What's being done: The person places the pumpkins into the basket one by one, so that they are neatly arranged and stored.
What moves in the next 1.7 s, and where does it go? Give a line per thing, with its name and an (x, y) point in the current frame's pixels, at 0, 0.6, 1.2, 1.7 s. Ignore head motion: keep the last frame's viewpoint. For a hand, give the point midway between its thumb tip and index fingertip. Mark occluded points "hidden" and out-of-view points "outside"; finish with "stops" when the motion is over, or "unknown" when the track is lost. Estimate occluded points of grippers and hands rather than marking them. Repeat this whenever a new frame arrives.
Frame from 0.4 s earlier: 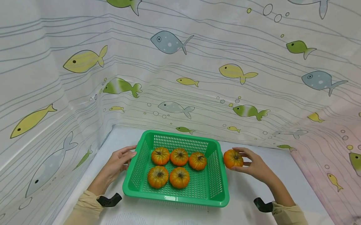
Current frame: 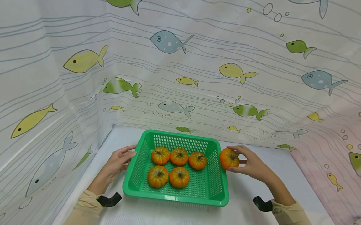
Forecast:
small orange pumpkin: (229, 159) (215, 162) (201, 168) (197, 176)
right hand: (224, 159) (209, 163) (196, 171) (193, 178)

